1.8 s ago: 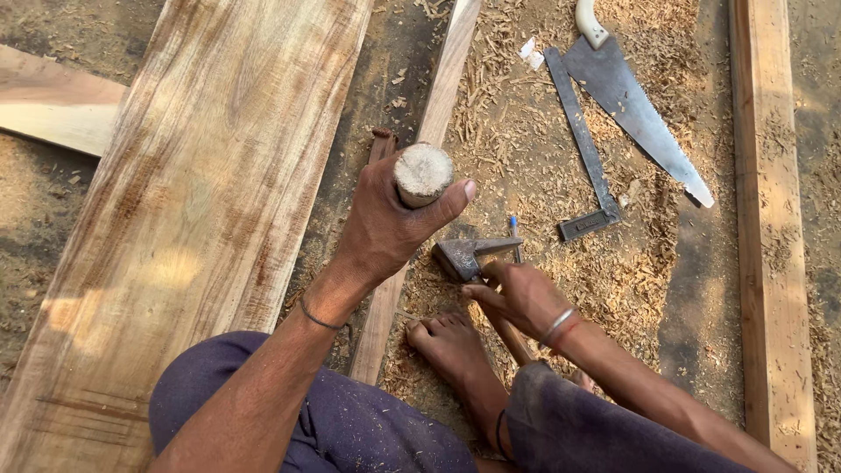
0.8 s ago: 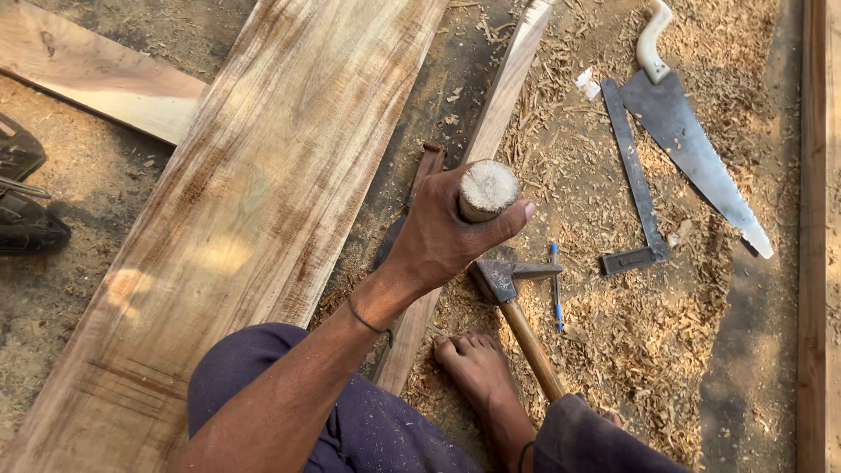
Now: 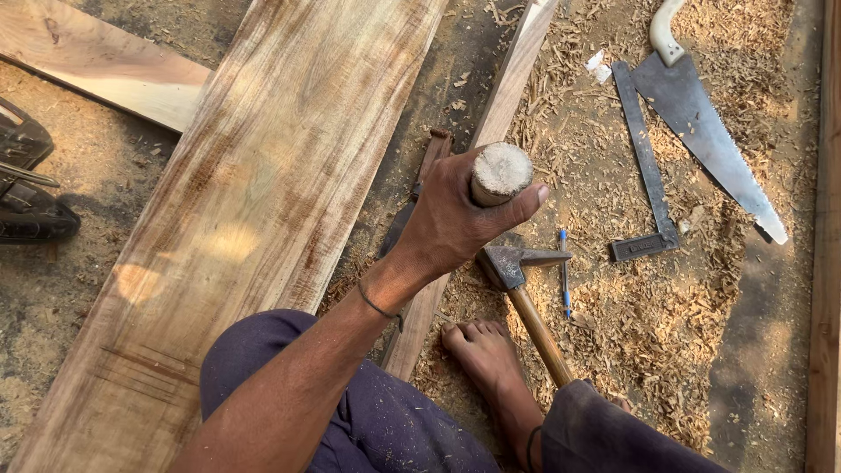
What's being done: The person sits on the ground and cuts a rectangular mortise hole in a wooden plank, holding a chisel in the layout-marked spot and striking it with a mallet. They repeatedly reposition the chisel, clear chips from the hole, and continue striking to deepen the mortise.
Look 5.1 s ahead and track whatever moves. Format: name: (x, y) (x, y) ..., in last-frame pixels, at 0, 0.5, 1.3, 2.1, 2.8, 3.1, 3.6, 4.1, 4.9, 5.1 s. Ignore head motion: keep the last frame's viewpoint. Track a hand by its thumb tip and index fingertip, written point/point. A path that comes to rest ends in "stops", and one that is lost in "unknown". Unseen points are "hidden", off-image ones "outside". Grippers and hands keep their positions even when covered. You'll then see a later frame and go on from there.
mortise chisel with pale round wooden handle: (498, 177) (501, 169) (483, 165) (481, 177) (492, 180) (491, 193) (465, 186) (483, 190) (433, 214) (428, 211)
adze hammer with wooden handle: (519, 297) (519, 297) (519, 297) (520, 299) (521, 299) (574, 248) (642, 207) (722, 301) outside outside
narrow wooden plank: (490, 131) (490, 131) (490, 131) (490, 131) (490, 131) (490, 131) (490, 131) (490, 131) (490, 131) (523, 186)
left hand: (542, 202)/(522, 203) (545, 198)/(531, 190) (533, 193)/(505, 200) (533, 200)/(501, 212) (542, 206)/(521, 204) (535, 216)/(521, 212) (529, 207)/(516, 194) (535, 203)/(511, 218) (445, 232)/(423, 215) (444, 227)/(420, 212)
right hand: (458, 339)/(451, 332) (468, 341)/(450, 329) (455, 337)/(452, 329) (449, 328)/(456, 336) (520, 301)/(515, 326) (474, 325)/(474, 325) (495, 285)/(500, 277) (624, 254)/(635, 274) (627, 285)/(624, 304) (646, 299)/(639, 318)

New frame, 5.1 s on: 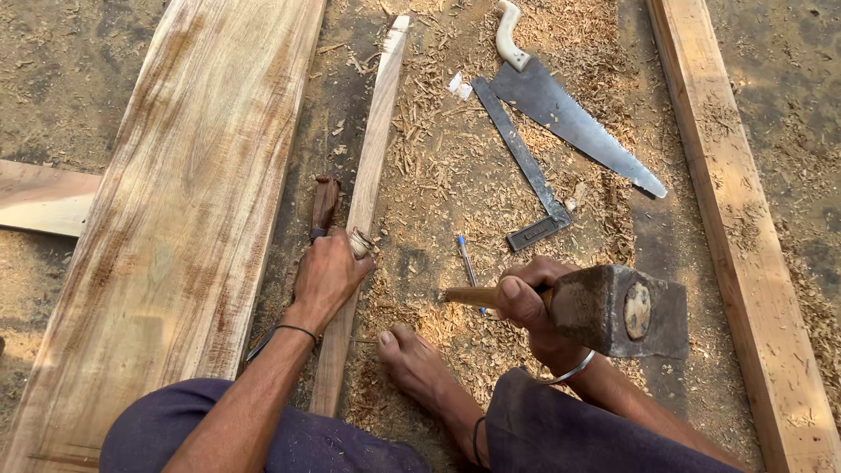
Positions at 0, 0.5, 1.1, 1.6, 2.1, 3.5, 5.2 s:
mortise chisel with pale round wooden handle: (352, 248) (398, 227) (387, 217) (418, 195) (408, 196) (405, 218) (90, 370)
adze hammer with wooden handle: (578, 306) (614, 296) (594, 253) (565, 266) (570, 264) (494, 220) (563, 324)
narrow wooden plank: (360, 213) (427, 200) (408, 175) stops
left hand: (369, 259)/(345, 251) (412, 239)/(391, 232) (408, 222)/(385, 204) (458, 203)/(442, 216) (445, 206)/(432, 214) (447, 230)/(440, 212) (135, 357)/(85, 341)
right hand: (509, 282)/(515, 300) (531, 265)/(540, 285) (531, 234)/(539, 258) (528, 248)/(541, 274) (525, 250)/(534, 272) (473, 267)/(477, 240) (405, 375)/(408, 350)

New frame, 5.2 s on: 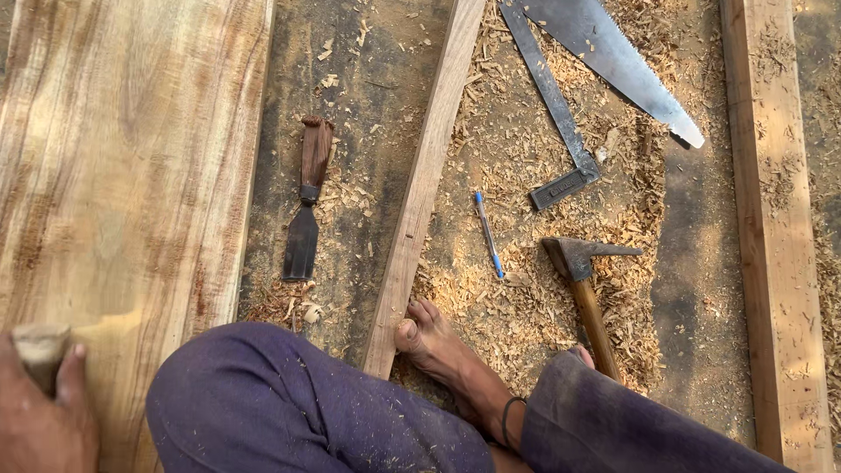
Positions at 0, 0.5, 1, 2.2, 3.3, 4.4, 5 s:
mortise chisel with pale round wooden handle: (41, 357) (56, 398) (69, 435) (427, 148) (428, 156) (451, 156) (436, 155)
adze hammer with wooden handle: (585, 292) (585, 292) (585, 292) (576, 262) (639, 311) (641, 308) (645, 314)
right hand: (409, 339)/(405, 305) (485, 359)/(478, 356) (449, 301)/(457, 318) (558, 265)/(571, 282) (570, 257)/(575, 281) stops

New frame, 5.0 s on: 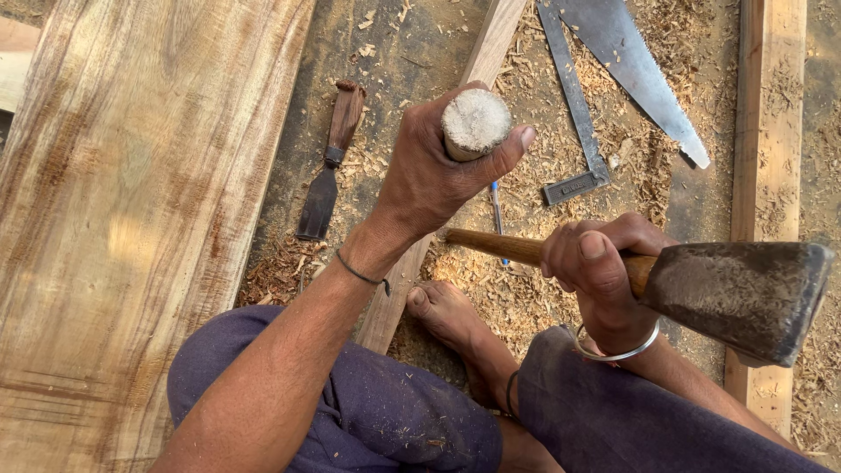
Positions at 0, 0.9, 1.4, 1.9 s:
mortise chisel with pale round wooden handle: (473, 127) (484, 152) (491, 159) (468, 190)
adze hammer with wooden handle: (664, 282) (682, 235) (778, 167) (687, 194)
left hand: (529, 140)/(501, 150) (532, 168)/(508, 163) (537, 175)/(508, 175) (516, 183)/(489, 187)
right hand: (592, 240)/(587, 261) (419, 293)/(429, 305) (411, 288)/(423, 301) (578, 217)/(582, 230)

